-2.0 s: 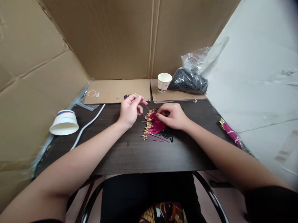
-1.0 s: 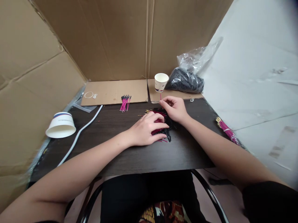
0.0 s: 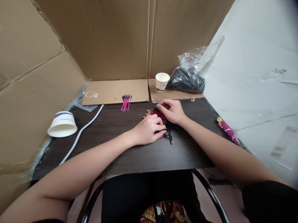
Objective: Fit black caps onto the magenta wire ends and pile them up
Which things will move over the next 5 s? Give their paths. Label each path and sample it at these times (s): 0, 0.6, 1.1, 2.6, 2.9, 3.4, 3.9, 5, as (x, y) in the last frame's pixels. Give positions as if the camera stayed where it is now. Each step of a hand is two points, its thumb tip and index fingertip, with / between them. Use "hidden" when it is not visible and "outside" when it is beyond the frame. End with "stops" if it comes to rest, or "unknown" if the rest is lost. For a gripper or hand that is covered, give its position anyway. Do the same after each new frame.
magenta wire with metal tip: (157, 101) (158, 100) (156, 103) (157, 109) stops
left hand: (166, 131)/(165, 132) (150, 113)/(150, 112) (152, 114)/(150, 113) (153, 111)/(150, 110) (153, 111)/(151, 110) (153, 110)/(151, 109) (153, 111)/(151, 110) (154, 112)/(150, 107)

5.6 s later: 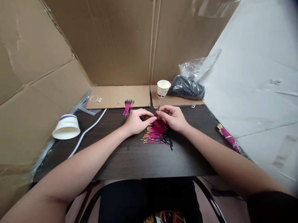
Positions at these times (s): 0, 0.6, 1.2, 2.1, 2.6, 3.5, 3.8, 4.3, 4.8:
magenta wire with metal tip: (159, 109) (154, 115) (154, 113) (147, 113) (151, 114) (165, 101) (162, 102) (161, 104) (160, 105)
left hand: (157, 119)/(155, 118) (158, 116)/(155, 115) (156, 113)/(155, 114) (144, 104)/(145, 107) (151, 107)/(152, 110) (165, 131)/(169, 130) (168, 142)/(172, 142) (165, 137)/(166, 139) (163, 138)/(164, 140)
right hand: (155, 113)/(158, 115) (151, 122)/(155, 123) (152, 119)/(153, 121) (155, 125)/(156, 127) (152, 120)/(153, 123) (163, 104)/(164, 106) (160, 107)/(161, 109) (159, 109)/(159, 111) (158, 110)/(159, 112)

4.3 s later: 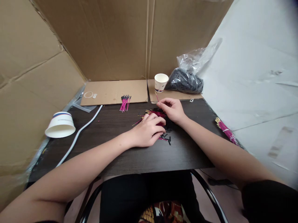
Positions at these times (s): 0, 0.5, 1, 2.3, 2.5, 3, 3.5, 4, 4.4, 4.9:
magenta wire with metal tip: (158, 99) (157, 100) (156, 100) (155, 101) (157, 100) (155, 106) (154, 107) stops
small black cap: hidden hidden hidden (149, 112) (147, 109) (145, 107) (146, 108) (148, 110) stops
left hand: (163, 132)/(164, 134) (161, 134)/(162, 135) (159, 136)/(159, 135) (149, 115)/(148, 117) (146, 109)/(145, 111) (143, 106)/(143, 108) (144, 108)/(144, 109) (145, 109)/(145, 111) stops
right hand: (156, 104)/(157, 106) (156, 105)/(157, 108) (155, 105)/(157, 108) (155, 107)/(156, 109) (158, 105)/(156, 106) (159, 108)/(155, 109) (160, 109)/(156, 111) stops

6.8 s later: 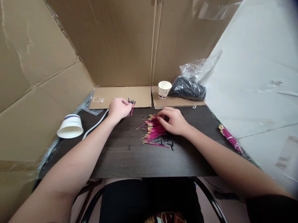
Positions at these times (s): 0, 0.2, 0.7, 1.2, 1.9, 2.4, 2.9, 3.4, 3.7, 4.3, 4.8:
magenta wire with metal tip: hidden hidden hidden hidden (158, 116) (158, 113) (157, 114) (157, 114) (157, 114) (158, 114) (161, 109)
small black cap: hidden hidden hidden hidden hidden hidden hidden hidden hidden (154, 118) (152, 109)
left hand: (130, 107)/(128, 108) (132, 107)/(130, 108) (135, 107)/(134, 108) (148, 120)/(148, 120) (152, 121)/(151, 121) (155, 126)/(157, 126) (154, 127)/(154, 129) (155, 126)/(155, 127) (154, 126)/(154, 127) (153, 121)/(153, 121) (152, 112)/(152, 109)
right hand: (159, 118)/(158, 119) (159, 118)/(158, 119) (160, 120)/(159, 120) (162, 120)/(161, 121) (163, 118)/(162, 120) (162, 115)/(161, 117) (161, 116)/(161, 117) (162, 117)/(161, 118) (161, 117)/(161, 118) (161, 116)/(161, 117) (168, 112)/(167, 114)

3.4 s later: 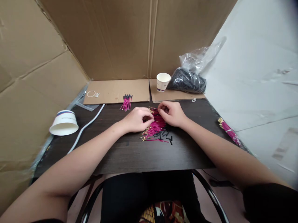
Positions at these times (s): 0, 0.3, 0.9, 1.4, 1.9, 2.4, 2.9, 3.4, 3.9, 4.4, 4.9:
magenta wire with metal tip: (156, 108) (156, 109) (156, 108) (160, 103) (159, 106) (158, 108) (157, 108) (157, 108) (157, 109) (158, 105) (154, 107)
small black cap: hidden hidden (152, 112) (150, 103) (151, 105) (152, 107) (153, 108) (153, 108) (153, 108) (154, 105) (155, 99)
left hand: (153, 121)/(153, 122) (152, 120)/(152, 122) (151, 116)/(151, 116) (150, 106)/(149, 103) (152, 107)/(151, 106) (152, 108)/(152, 107) (153, 109)/(153, 108) (152, 109)/(153, 108) (153, 110)/(153, 109) (154, 111)/(152, 107) (155, 112)/(155, 112)
right hand: (160, 111)/(159, 112) (160, 111)/(159, 112) (160, 110)/(159, 112) (166, 106)/(166, 108) (165, 108)/(165, 110) (164, 109)/(164, 111) (163, 110)/(162, 112) (163, 110)/(162, 112) (162, 111)/(162, 113) (160, 106)/(160, 108) (153, 109)/(155, 110)

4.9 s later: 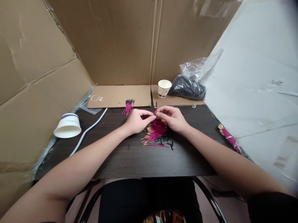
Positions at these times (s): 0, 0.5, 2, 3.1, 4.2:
left hand: (157, 118)/(157, 117) (156, 117)/(155, 117) (145, 122)/(143, 121) (152, 119)/(152, 115) (153, 121)/(153, 121)
right hand: (155, 114)/(156, 115) (155, 114)/(155, 114) (160, 124)/(158, 123) (164, 110)/(164, 113) (168, 110)/(167, 113)

